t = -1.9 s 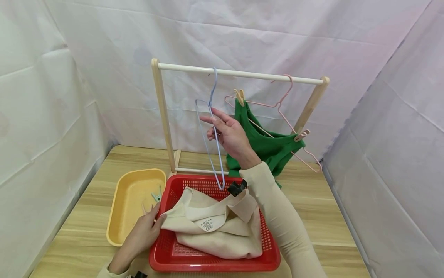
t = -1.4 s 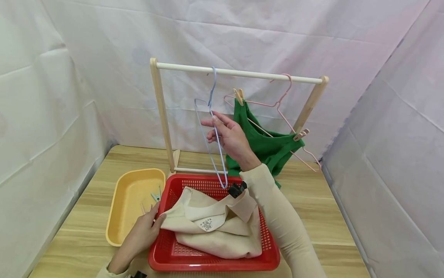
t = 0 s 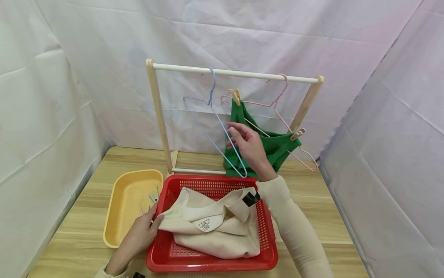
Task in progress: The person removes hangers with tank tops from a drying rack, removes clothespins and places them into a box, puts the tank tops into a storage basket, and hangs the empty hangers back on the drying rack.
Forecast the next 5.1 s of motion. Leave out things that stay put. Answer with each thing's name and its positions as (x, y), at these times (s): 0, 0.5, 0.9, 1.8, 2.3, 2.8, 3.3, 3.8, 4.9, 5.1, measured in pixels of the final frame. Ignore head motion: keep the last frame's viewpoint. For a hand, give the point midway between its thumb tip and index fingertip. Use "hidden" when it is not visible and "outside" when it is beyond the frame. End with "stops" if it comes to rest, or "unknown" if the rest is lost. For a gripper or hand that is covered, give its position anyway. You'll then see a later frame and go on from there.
green tank top: (268, 150) (268, 150) (268, 150) (268, 150) (258, 152) stops
pale pink clothespin: (298, 134) (298, 134) (298, 134) (298, 134) (298, 134) (296, 135) (296, 136) (297, 135) (307, 134) (310, 135)
right hand: (229, 127) (255, 132) (280, 140) (312, 148) (299, 144) (292, 147) (295, 148) (295, 145) (302, 145) (304, 147)

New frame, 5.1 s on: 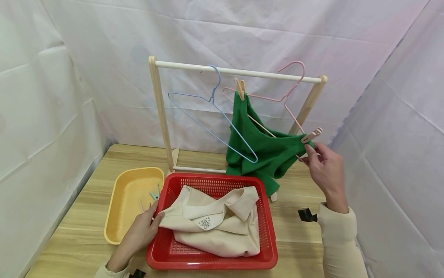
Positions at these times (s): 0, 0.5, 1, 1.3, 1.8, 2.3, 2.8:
pink wire hanger: (279, 118) (281, 123) (291, 126) (297, 124) (311, 121) (320, 117) hidden
green tank top: (261, 151) (264, 154) (267, 157) (269, 157) (271, 155) (268, 152) hidden
peach clothespin: (241, 90) (239, 94) (243, 96) (247, 92) (256, 81) (261, 64) hidden
pale pink clothespin: (312, 135) (320, 141) (336, 145) (346, 145) (363, 145) (374, 145) hidden
right hand: (306, 147) (314, 152) (327, 156) (335, 158) (347, 158) (353, 160) unknown

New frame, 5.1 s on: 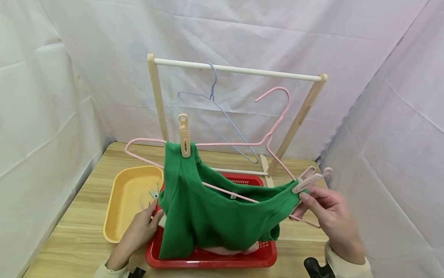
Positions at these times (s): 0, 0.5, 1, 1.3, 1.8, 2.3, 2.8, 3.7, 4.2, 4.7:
pink wire hanger: (250, 163) (240, 167) (232, 167) (229, 167) (228, 169) (224, 175) (224, 178) (224, 183) stops
green tank top: (215, 214) (211, 218) (210, 218) (210, 218) (210, 218) (209, 221) stops
peach clothespin: (185, 137) (181, 144) (181, 145) (180, 148) (178, 153) (177, 161) (179, 166) (181, 170) stops
pale pink clothespin: (309, 180) (290, 183) (280, 181) (275, 182) (268, 182) (262, 184) (259, 188) (260, 192) stops
left hand: (159, 206) (163, 205) (162, 205) (162, 206) (162, 205) (162, 205) (161, 205) (162, 206) (158, 202) (159, 184)
right hand: (300, 198) (284, 200) (274, 198) (270, 198) (265, 197) (260, 198) (257, 201) (258, 207) stops

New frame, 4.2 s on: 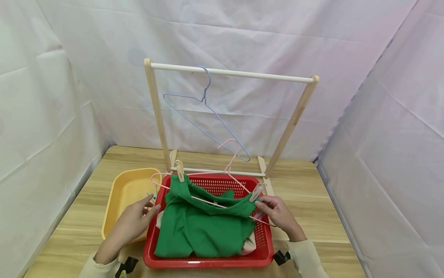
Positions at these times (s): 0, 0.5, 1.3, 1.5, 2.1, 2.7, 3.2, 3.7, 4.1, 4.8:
peach clothespin: (180, 171) (178, 173) (176, 181) (175, 182) (174, 185) (174, 187) (173, 187) (171, 185) (167, 186) (152, 193)
left hand: (155, 203) (157, 185) (175, 175) (177, 177) (176, 182) (176, 186) (174, 188) (171, 188) (168, 188) (153, 192)

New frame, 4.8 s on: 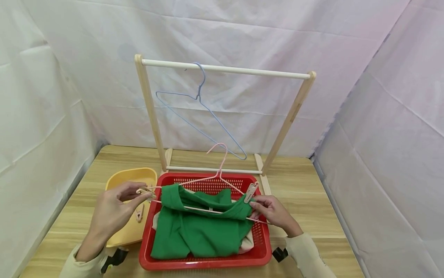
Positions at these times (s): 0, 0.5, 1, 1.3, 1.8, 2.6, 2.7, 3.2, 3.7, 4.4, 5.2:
peach clothespin: (146, 194) (136, 190) (126, 191) (126, 194) (129, 201) (132, 208) (132, 209) (135, 213) (135, 215) stops
left hand: (147, 194) (136, 193) (125, 188) (126, 191) (127, 198) (130, 209) (131, 210) (132, 213) (132, 214) (132, 216) (129, 212)

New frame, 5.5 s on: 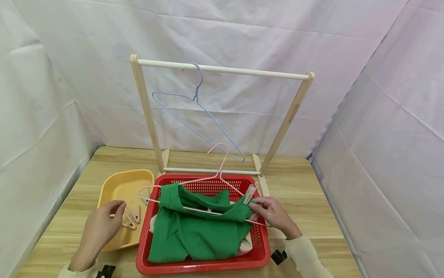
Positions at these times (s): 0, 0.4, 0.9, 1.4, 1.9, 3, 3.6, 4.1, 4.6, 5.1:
pink wire hanger: (214, 188) (214, 189) (214, 191) (213, 194) (211, 198) stops
left hand: (122, 206) (125, 197) (140, 196) (156, 203) (161, 210) (162, 213) stops
right hand: (249, 209) (249, 209) (249, 210) (248, 211) (248, 212) (249, 204) (246, 193) stops

